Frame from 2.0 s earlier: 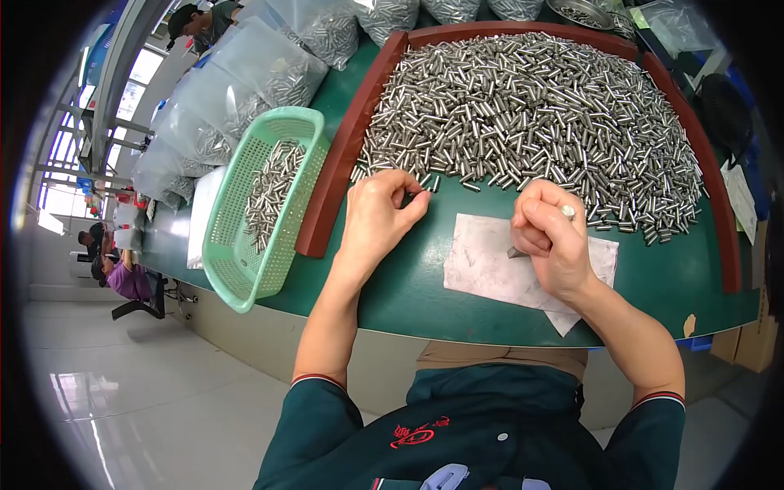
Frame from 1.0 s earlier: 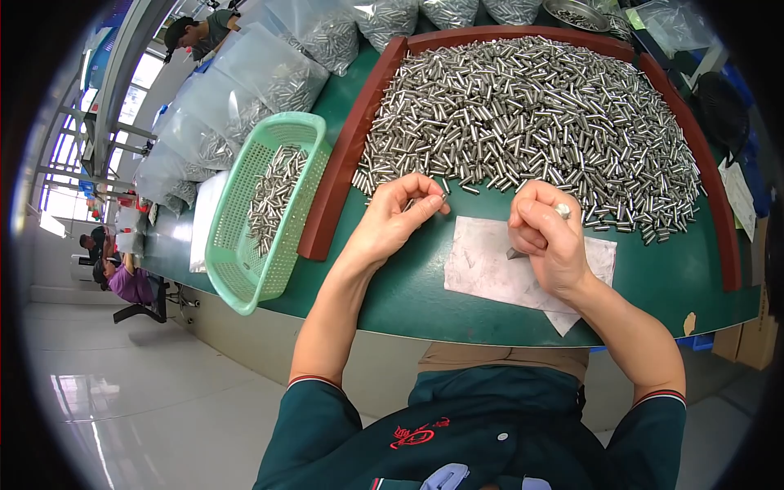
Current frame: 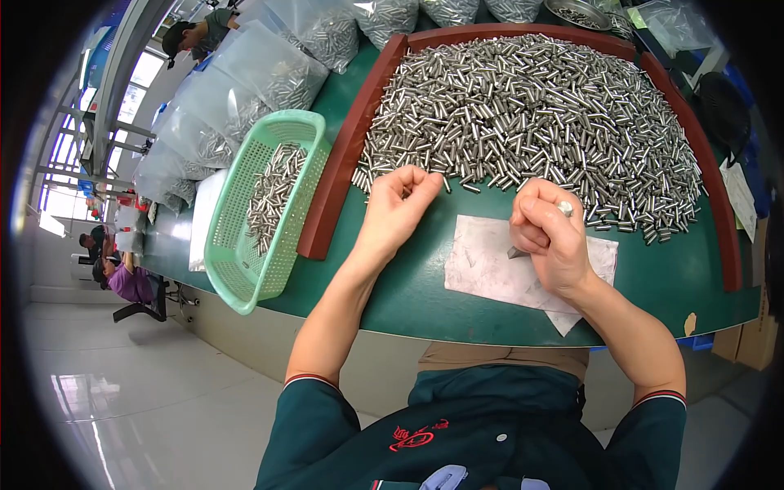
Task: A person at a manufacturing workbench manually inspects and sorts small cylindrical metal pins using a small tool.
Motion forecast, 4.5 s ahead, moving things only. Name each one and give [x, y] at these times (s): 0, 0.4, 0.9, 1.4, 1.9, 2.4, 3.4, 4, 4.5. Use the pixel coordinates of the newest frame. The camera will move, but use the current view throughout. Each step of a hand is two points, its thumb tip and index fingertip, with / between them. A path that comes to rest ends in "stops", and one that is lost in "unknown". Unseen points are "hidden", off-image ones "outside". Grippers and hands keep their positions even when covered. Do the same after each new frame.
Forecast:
small metal pin: [446, 185] [441, 184] [452, 186] [494, 229] [505, 247] [506, 247] [468, 205] hidden hidden
small metal pin: [472, 189] [472, 189] [472, 189] [472, 189] [472, 189] [472, 189] [472, 189] [458, 190] [447, 191]
left hand: [433, 181]/[431, 193] [439, 191]/[430, 186] [443, 189]/[454, 181] [481, 237]/[476, 231] [484, 251]/[477, 249] [484, 252]/[476, 250] [452, 197]/[463, 198] [473, 201]/[464, 195] [444, 199]/[436, 192]

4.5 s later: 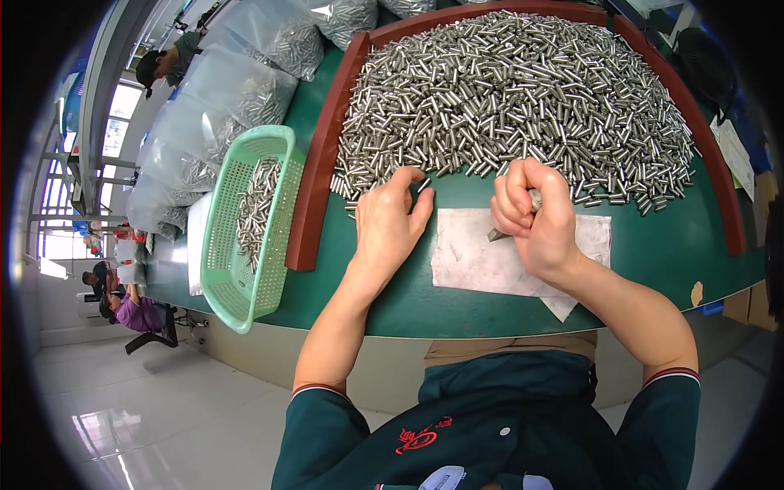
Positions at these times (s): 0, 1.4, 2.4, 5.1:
small metal pin: [424, 185] [481, 237] [441, 205] hidden
left hand: [423, 193]/[414, 188] [471, 242]/[460, 239] [434, 198]/[445, 202] [429, 188]/[412, 188]

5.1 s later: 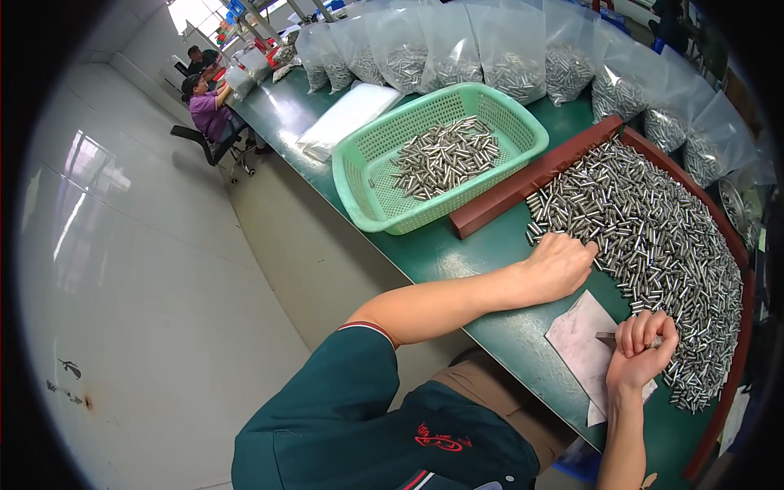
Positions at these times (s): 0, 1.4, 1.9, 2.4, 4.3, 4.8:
left hand: [585, 271]/[576, 261] [598, 290]/[597, 295] [597, 284]/[600, 293] [589, 225]/[573, 253] [598, 266]/[601, 276] [594, 252]/[584, 261]

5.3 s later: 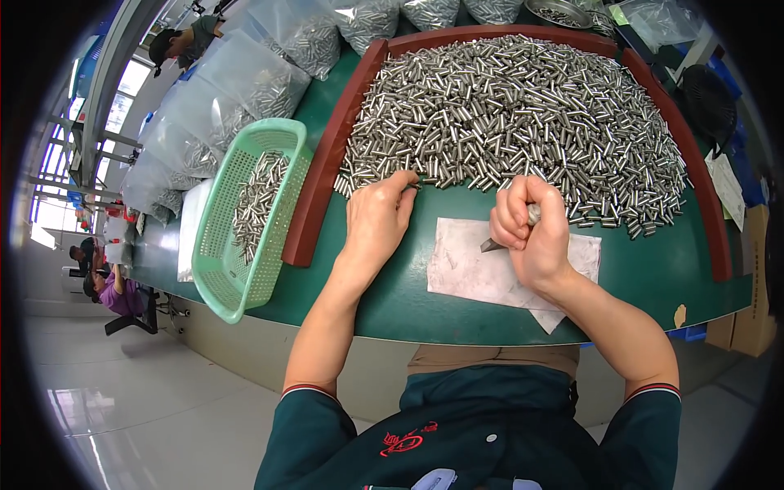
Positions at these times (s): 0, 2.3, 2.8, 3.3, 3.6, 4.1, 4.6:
left hand: [412, 190]/[408, 182] [422, 190]/[435, 194] [410, 172]/[415, 191] [425, 194]/[420, 188] [459, 241]/[454, 237] [461, 244]/[457, 241] [462, 245]/[457, 243]

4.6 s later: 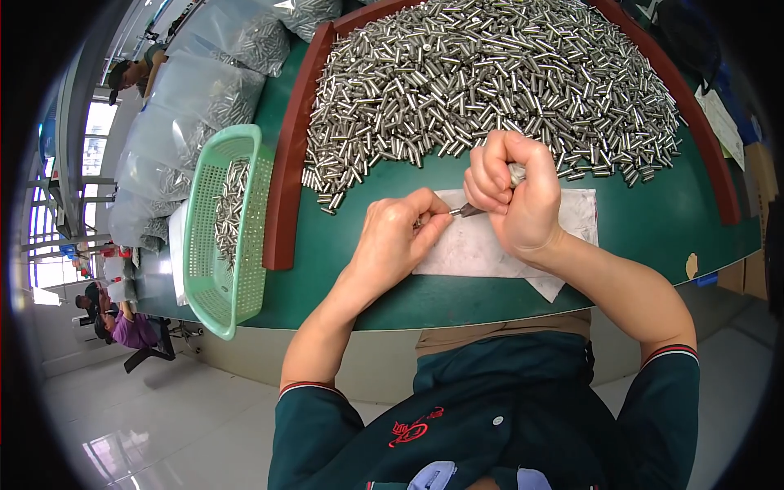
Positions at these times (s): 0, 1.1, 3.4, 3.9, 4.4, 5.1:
left hand: [443, 217]/[438, 215] [380, 164]/[398, 159] [380, 153]/[372, 145] [383, 161]/[378, 157] [391, 154]/[386, 146] [393, 194]/[390, 188]
right hand: [503, 142]/[505, 183] [489, 141]/[502, 182] [489, 136]/[499, 175] stops

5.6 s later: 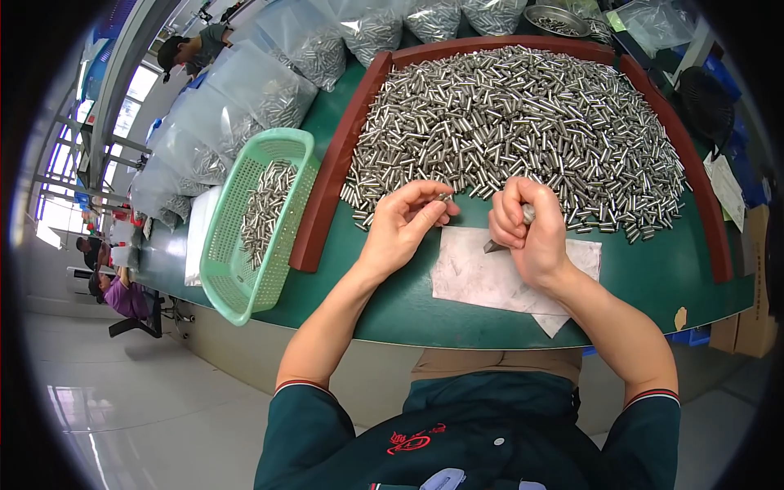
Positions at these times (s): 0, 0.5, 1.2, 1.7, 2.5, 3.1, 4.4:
small bunch of metal pins: [445, 197] [444, 199] [473, 252] [472, 253] [472, 254] [473, 253] [440, 215]
left hand: [438, 203]/[445, 195] [439, 203]/[450, 201] [463, 261]/[468, 247] [463, 258]/[463, 252] [461, 259]/[463, 251] [461, 260]/[463, 252] [428, 193]/[445, 215]
right hand: [517, 185]/[520, 220] [516, 188]/[521, 223] [521, 188]/[522, 222] [527, 194]/[526, 227] [507, 204]/[509, 246] [529, 189]/[523, 230] [524, 190]/[524, 228]

